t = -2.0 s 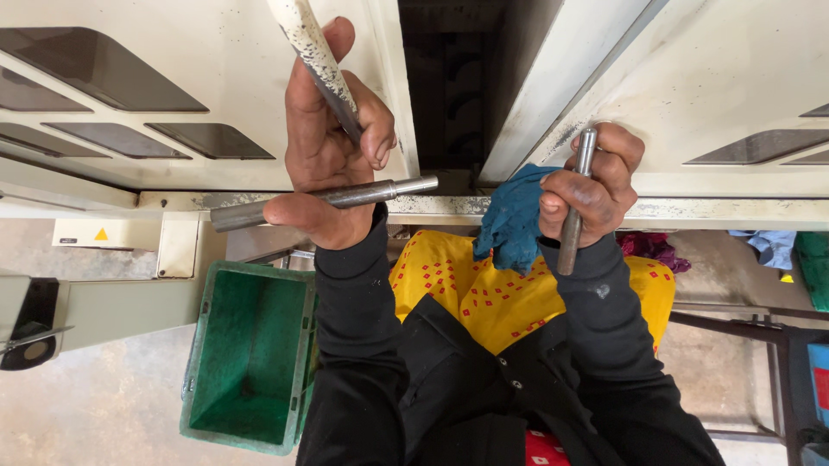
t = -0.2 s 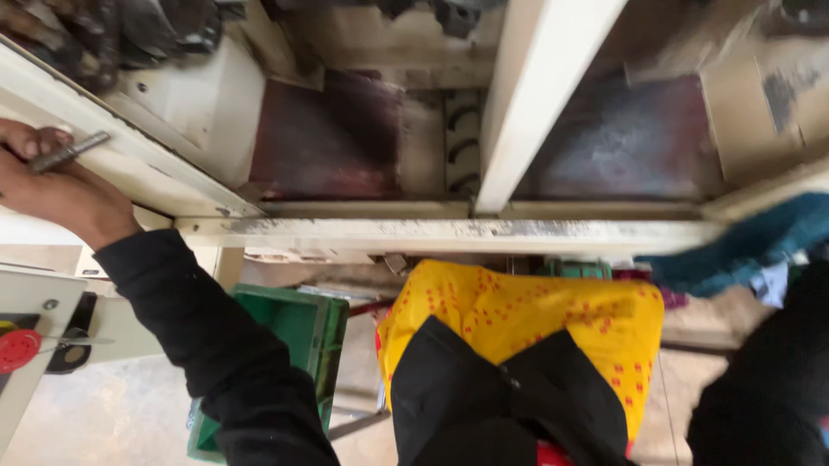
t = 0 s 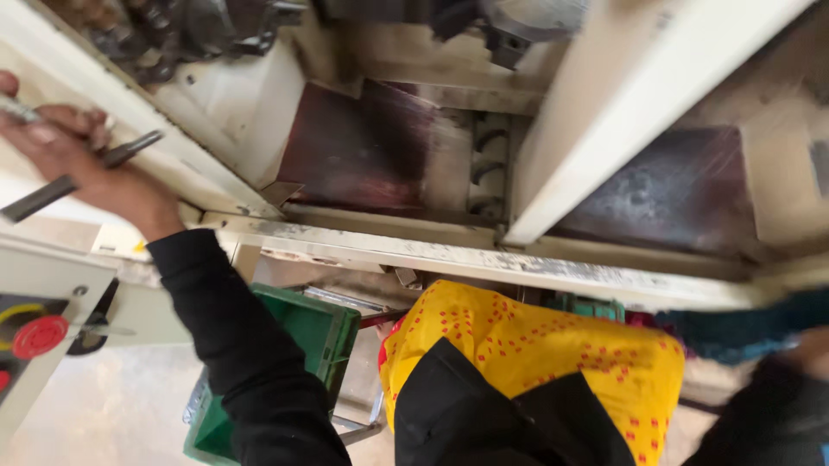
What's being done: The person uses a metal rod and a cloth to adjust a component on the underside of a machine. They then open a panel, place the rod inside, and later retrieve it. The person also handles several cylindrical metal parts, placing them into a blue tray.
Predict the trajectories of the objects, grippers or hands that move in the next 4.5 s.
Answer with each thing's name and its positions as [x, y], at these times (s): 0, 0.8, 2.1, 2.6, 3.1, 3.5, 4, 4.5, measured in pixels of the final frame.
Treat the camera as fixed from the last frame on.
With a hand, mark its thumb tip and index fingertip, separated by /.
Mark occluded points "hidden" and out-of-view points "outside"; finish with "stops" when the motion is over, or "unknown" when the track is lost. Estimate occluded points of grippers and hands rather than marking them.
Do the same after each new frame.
left cream sliding machine door with windows: [91, 142] outside stops
steel rod with machined end: [80, 176] outside [317, 174] [312, 169] [315, 164] [304, 164] [294, 166] [410, 222]
shiny machined steel rod: hidden hidden [315, 150] [311, 139] [313, 134] [303, 136] [291, 139] [335, 192]
left hand: [45, 134]/[26, 113] outside [317, 172]/[308, 141] [314, 167]/[302, 132] [316, 160]/[304, 127] [306, 158]/[295, 128] [298, 166]/[287, 138] [337, 185]/[340, 177]

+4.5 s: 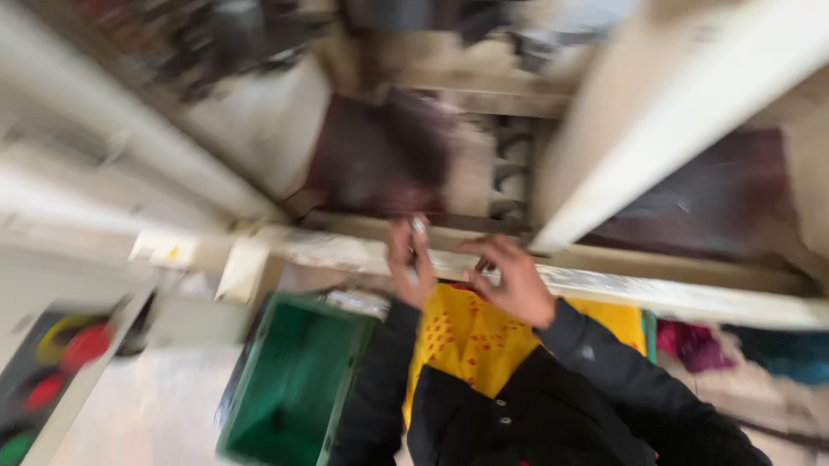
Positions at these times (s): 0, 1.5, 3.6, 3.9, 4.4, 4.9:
steel rod with machined end: [490, 272] [722, 293] hidden hidden outside outside
shiny machined steel rod: [416, 239] [603, 127] [671, 298] [668, 298] [663, 306] [678, 301]
shiny machined steel rod: hidden [637, 93] [675, 293] [674, 293] [669, 301] [683, 296]
left hand: [419, 233]/[421, 225] [614, 110]/[609, 116] [671, 304]/[670, 281] [665, 306]/[671, 281] [660, 312]/[662, 289] [675, 308]/[670, 286]
right hand: [472, 274]/[467, 248] [714, 292]/[706, 277] [827, 75]/[822, 64] outside/[823, 76] [750, 130]/[778, 103] [798, 19]/[776, 28]

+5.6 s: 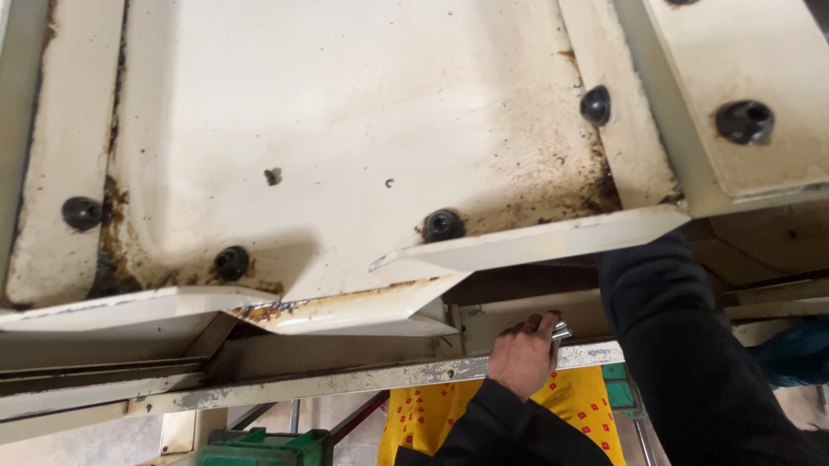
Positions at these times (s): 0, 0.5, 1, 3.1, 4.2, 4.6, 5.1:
left cream sliding machine door with windows: [78, 391] [78, 391] [78, 391] hidden [156, 373] [297, 402] [407, 388]
right cream sliding machine door with windows: hidden hidden outside [562, 288] [633, 290] [590, 258] [562, 207]
teal blue cloth: [793, 352] [793, 352] [793, 352] [793, 352] [548, 446] [488, 357] [471, 352]
shiny machined steel rod: [558, 334] [558, 331] [556, 328] hidden [258, 447] [407, 458] [435, 456]
shiny machined steel rod: [562, 328] [562, 324] [561, 322] hidden [281, 439] [434, 453] [455, 452]
right hand: [615, 57]/[607, 70] [643, 75]/[637, 87] outside [480, 371]/[490, 363] [495, 385]/[525, 392] [500, 407]/[545, 386] outside/[573, 455]

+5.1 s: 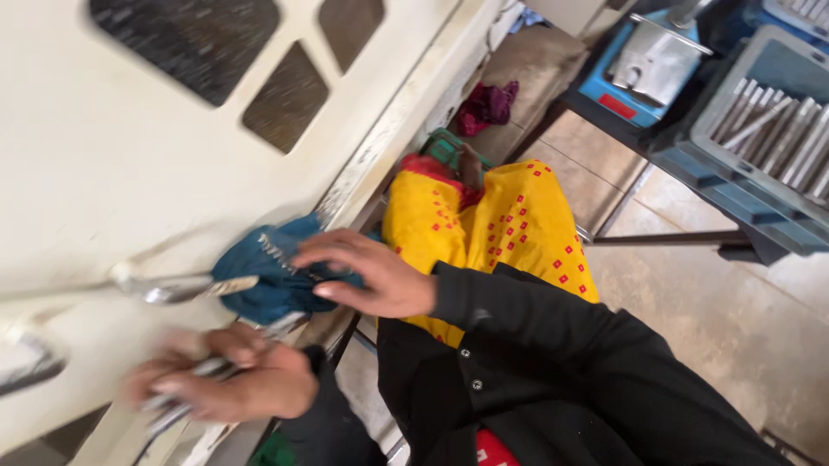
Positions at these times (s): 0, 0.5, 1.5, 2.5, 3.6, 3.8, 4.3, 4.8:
shiny machined steel rod: [194, 395] [456, 252] [457, 224] [456, 219] stops
shiny machined steel rod: [214, 371] [586, 203] [699, 74] [691, 79] [704, 52] stops
left hand: [188, 359]/[192, 353] [437, 215]/[456, 202] [451, 213]/[461, 200] [449, 208]/[457, 194] stops
right hand: [323, 296]/[297, 262] [593, 229]/[593, 225] [670, 95]/[681, 84] [659, 98]/[672, 91] [664, 79]/[683, 74] [666, 77]/[684, 73] stops

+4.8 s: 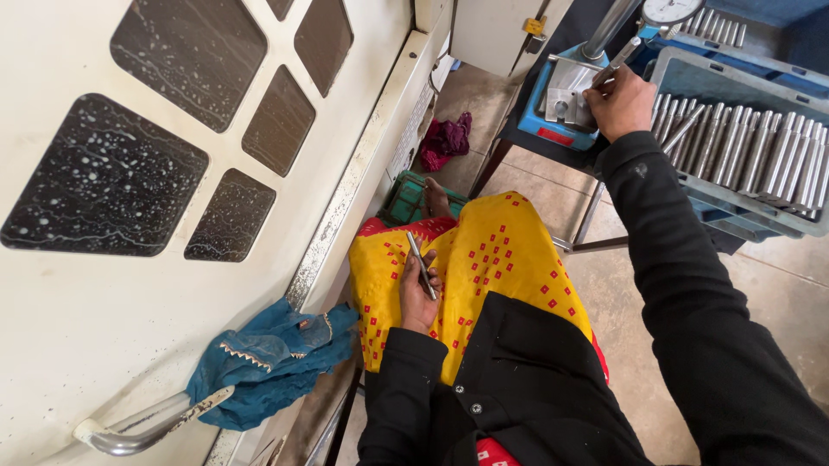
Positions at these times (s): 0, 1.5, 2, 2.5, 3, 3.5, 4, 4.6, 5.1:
shiny machined steel rod: [421, 265] [421, 266] [420, 266] [421, 266] [421, 265] [422, 246] [495, 220] [616, 89] [621, 92]
shiny machined steel rod: [615, 62] [615, 67] [617, 62] [615, 61] [614, 61] [438, 246] [433, 270] [423, 270] [424, 268]
right hand: [587, 90]/[600, 83] [587, 95]/[597, 89] [589, 90]/[597, 84] [588, 91]/[596, 83] [585, 82]/[602, 71] [451, 265]/[451, 257] [493, 229]/[487, 219] [595, 114]/[604, 105] [599, 112]/[611, 108]

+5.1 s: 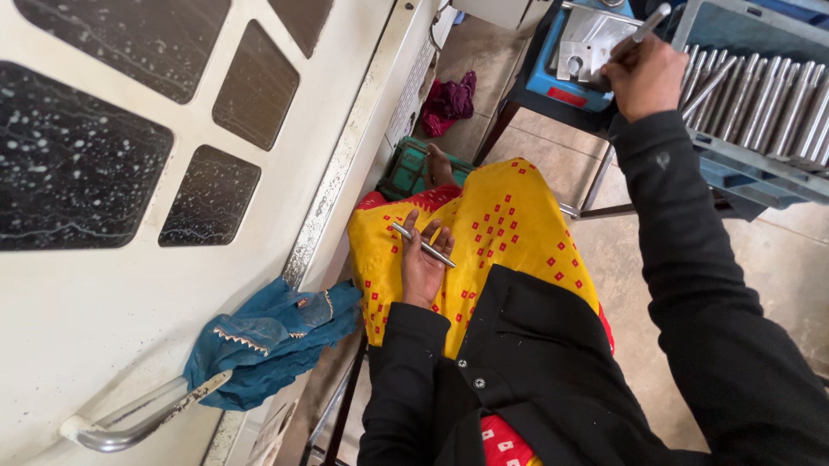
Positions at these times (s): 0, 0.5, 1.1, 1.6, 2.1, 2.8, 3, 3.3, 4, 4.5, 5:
shiny machined steel rod: [632, 41] [602, 38] [604, 36] [605, 26] [574, 91] [662, 152] [716, 149] [687, 176] [563, 189] [486, 215] [462, 241]
shiny machined steel rod: [424, 245] [421, 246] [421, 248] [422, 247] [433, 243] [671, 155] [727, 154] [699, 179] [575, 189] [502, 215] [489, 225]
small notched metal gauge plate: [574, 61] [574, 61] [574, 61] [574, 61] [574, 61] [574, 61] [574, 61] [578, 54] [518, 195] [466, 231] [460, 241]
left hand: [412, 230]/[414, 214] [410, 232]/[409, 214] [411, 232]/[412, 214] [412, 232]/[412, 215] [417, 226]/[428, 207] [552, 154]/[561, 142] [548, 98]/[542, 82] [571, 57]/[546, 43] [495, 170]/[506, 179] [443, 207]/[464, 216] [445, 212]/[467, 231]
right hand: [608, 65]/[621, 60] [596, 43]/[604, 34] [595, 40]/[603, 32] [595, 27]/[617, 11] [561, 103]/[566, 111] [650, 162]/[634, 165] [711, 148]/[696, 146] [691, 177]/[676, 174] [559, 203]/[555, 200] [496, 229]/[492, 224] [481, 246]/[479, 235]

